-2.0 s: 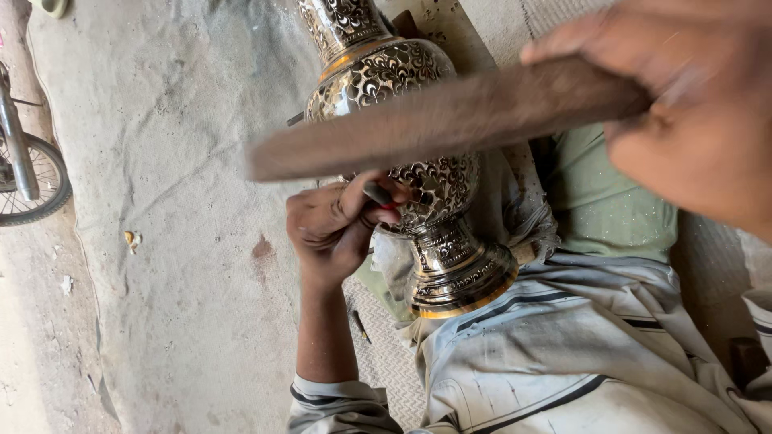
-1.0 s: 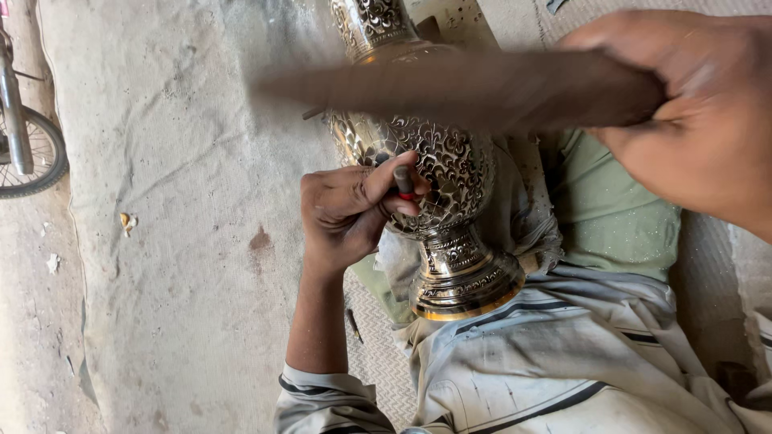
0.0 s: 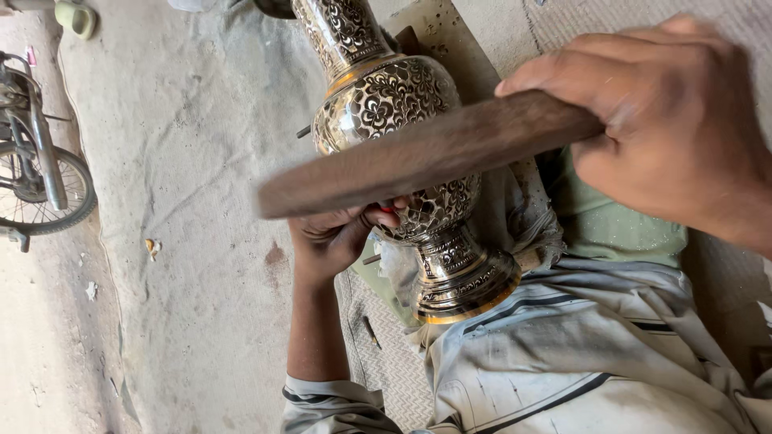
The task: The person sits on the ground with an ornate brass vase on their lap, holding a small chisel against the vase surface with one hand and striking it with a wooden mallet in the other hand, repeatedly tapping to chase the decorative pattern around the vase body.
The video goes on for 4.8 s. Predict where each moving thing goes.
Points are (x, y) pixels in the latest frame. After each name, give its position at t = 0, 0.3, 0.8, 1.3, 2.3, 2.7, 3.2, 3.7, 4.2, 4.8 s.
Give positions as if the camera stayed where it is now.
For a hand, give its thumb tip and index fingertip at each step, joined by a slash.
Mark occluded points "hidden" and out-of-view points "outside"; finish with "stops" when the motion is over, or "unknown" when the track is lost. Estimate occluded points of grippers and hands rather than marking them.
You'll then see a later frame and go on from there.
wooden stick mallet: (470, 142) (470, 138) (500, 147) (530, 100) (514, 91) (493, 112) (551, 57) (482, 134) (475, 122) (507, 100)
small chisel with red band: (386, 209) (384, 207) (386, 206) (404, 179) (405, 171) (401, 178) (393, 179) (384, 190) (383, 184) (402, 171)
left hand: (382, 207)/(384, 190) (381, 213)/(388, 200) (380, 202)/(388, 186) (414, 195)/(404, 147) (418, 184)/(405, 145) (412, 192)/(400, 154) (403, 200)/(396, 150) (388, 197)/(393, 180) (386, 197)/(382, 158) (403, 190)/(405, 139)
right hand: (567, 114)/(532, 94) (565, 130)/(530, 81) (611, 139)/(582, 100) (617, 102)/(578, 71) (598, 87)/(555, 59) (597, 108)/(556, 84) (551, 136)/(562, 107) (574, 128)/(553, 95) (545, 109)/(533, 97) (603, 112)/(571, 71)

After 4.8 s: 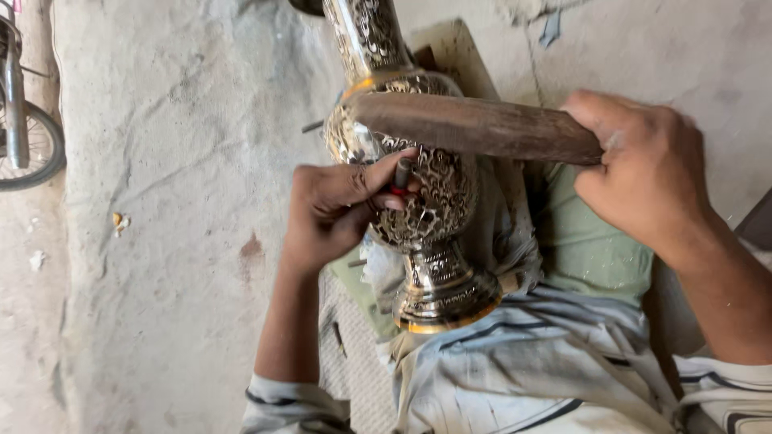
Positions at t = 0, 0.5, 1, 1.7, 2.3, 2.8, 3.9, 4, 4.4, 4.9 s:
wooden stick mallet: (507, 130) (553, 73) (480, 131) (493, 105) (481, 141) (520, 119) (547, 123) (667, 57) (537, 182) (644, 181)
small chisel with red band: (401, 181) (415, 170) (403, 171) (394, 183) (390, 189) (385, 189) (413, 169) (417, 169) (451, 210) (460, 216)
left hand: (398, 200)/(409, 150) (416, 186)/(423, 134) (403, 190)/(406, 143) (400, 198)/(399, 154) (397, 203)/(395, 163) (388, 203)/(394, 166) (413, 191)/(418, 140) (408, 192)/(422, 139) (423, 226)/(467, 185) (411, 226)/(480, 202)
right hand: (593, 155)/(569, 112) (541, 116)/(552, 94) (552, 178)/(541, 149) (538, 147)/(520, 90) (553, 142)/(520, 119) (544, 160)/(541, 121) (590, 163)/(590, 121) (567, 153)/(581, 136) (549, 229)/(569, 191) (568, 225)/(579, 221)

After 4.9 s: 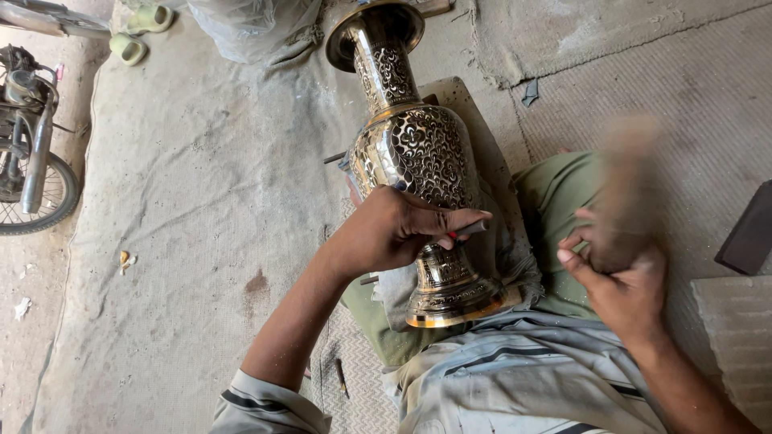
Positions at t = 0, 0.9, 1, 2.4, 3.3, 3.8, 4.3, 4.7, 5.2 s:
wooden stick mallet: (625, 205) (545, 200) (607, 183) (529, 226) (559, 220) (534, 214) (596, 235) (539, 206) (625, 171)
small chisel with red band: (464, 231) (458, 227) (455, 226) (441, 231) (470, 228) (475, 229) (481, 239) (462, 230) (459, 228)
left hand: (419, 244)/(482, 215) (424, 239)/(471, 203) (429, 238)/(469, 201) (417, 238)/(454, 207) (442, 239)/(483, 209) (438, 246)/(491, 207) (433, 247)/(496, 222) (446, 239)/(473, 203) (425, 240)/(461, 207)
right hand: (562, 248)/(572, 244) (562, 238)/(574, 210) (572, 230)/(592, 208) (560, 248)/(564, 225) (564, 252)/(582, 232) (565, 241)/(566, 215) (556, 243)/(570, 244) (550, 242)/(561, 223) (568, 209)/(576, 189)

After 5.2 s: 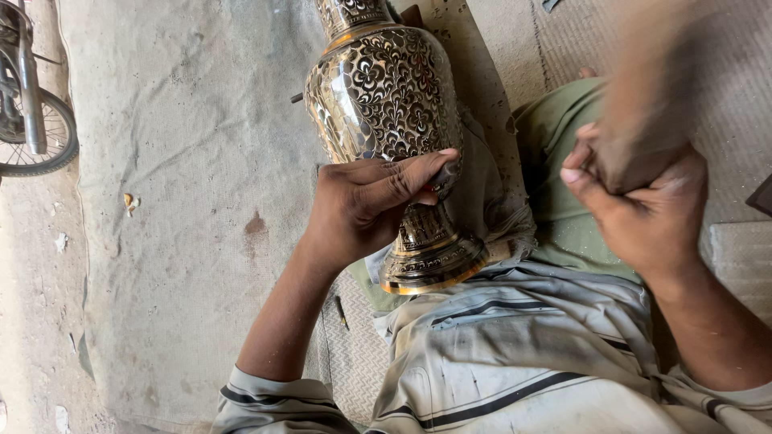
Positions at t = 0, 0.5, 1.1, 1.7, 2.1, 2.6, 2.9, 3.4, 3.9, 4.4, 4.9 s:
wooden stick mallet: (645, 108) (525, 164) (653, 74) (639, 94) (541, 163) (530, 126) (507, 144) (499, 152) (497, 134) (395, 133) (454, 137)
small chisel with red band: (442, 180) (436, 189) (452, 176) (459, 176) (449, 186) (421, 164) (423, 186) (432, 182) (389, 180) (361, 189) (362, 192)
left hand: (407, 192)/(441, 158) (414, 190)/(446, 168) (413, 194)/(457, 154) (412, 200)/(464, 154) (413, 194)/(459, 158) (402, 193)/(421, 140) (397, 199)/(432, 156) (416, 201)/(441, 153) (390, 186)/(386, 156) (361, 192)/(351, 168) (361, 190)/(348, 166)
right hand: (570, 156)/(582, 132) (588, 160)/(574, 146) (566, 157)/(574, 137) (572, 163)/(576, 139) (570, 180)/(574, 152) (601, 156)/(573, 118) (570, 140)/(539, 115) (573, 158)/(554, 151) (549, 133)/(535, 113) (502, 119)/(481, 100) (484, 108)/(468, 95)

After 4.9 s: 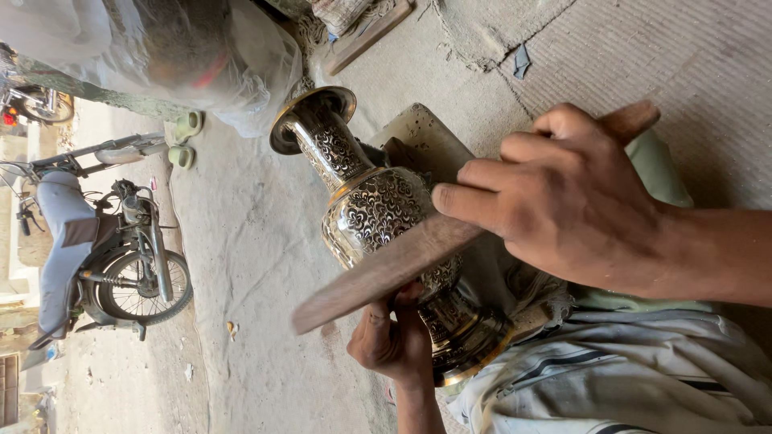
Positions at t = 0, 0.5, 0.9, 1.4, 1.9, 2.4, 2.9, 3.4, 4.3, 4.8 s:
wooden stick mallet: (452, 229) (410, 244) (424, 243) (379, 243) (394, 262) (468, 193) (389, 188) (400, 193) (393, 224) (388, 226)
small chisel with red band: (395, 289) (398, 290) (395, 287) (391, 283) (388, 276) (385, 270) (387, 271) (379, 271) (383, 270) (389, 267)
left hand: (396, 285)/(376, 273) (399, 288)/(371, 278) (396, 290)/(375, 277) (402, 285)/(382, 274) (399, 288)/(387, 272) (398, 280)/(373, 250) (399, 280)/(381, 258) (385, 282)/(368, 262) (389, 277)/(377, 260) (397, 273)/(378, 250)
right hand: (471, 197)/(451, 194) (498, 211)/(453, 198) (488, 204)/(449, 196) (485, 228)/(444, 202) (466, 218)/(441, 218) (531, 178)/(489, 158) (469, 197)/(454, 183) (469, 167)/(435, 158) (466, 184)/(444, 191) (472, 188)/(443, 192)

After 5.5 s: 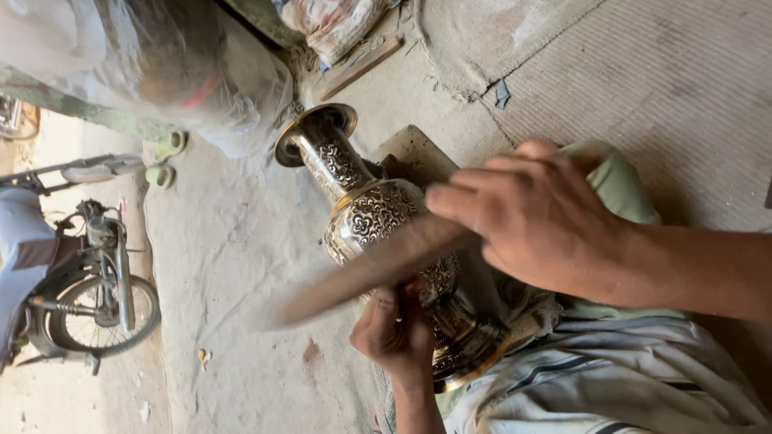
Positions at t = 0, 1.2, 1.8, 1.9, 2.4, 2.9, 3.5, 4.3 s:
wooden stick mallet: (410, 251) (474, 197) (445, 174) (362, 186) (440, 194) (416, 207) (423, 209) (393, 229)
small chisel with red band: (404, 287) (394, 271) (380, 274) (382, 275) (383, 274) (384, 274) (382, 275) (378, 277)
left hand: (404, 288)/(391, 268) (403, 277)/(375, 254) (390, 279)/(364, 262) (395, 277)/(368, 260) (394, 278)/(372, 262) (394, 281)/(361, 264) (392, 277)/(385, 260) (387, 282)/(351, 268)
right hand: (479, 194)/(457, 207) (536, 200)/(501, 162) (450, 150)/(447, 144) (455, 180)/(409, 152) (454, 161)/(460, 166) (451, 171)/(429, 179) (438, 178)/(437, 190) (445, 170)/(419, 187)

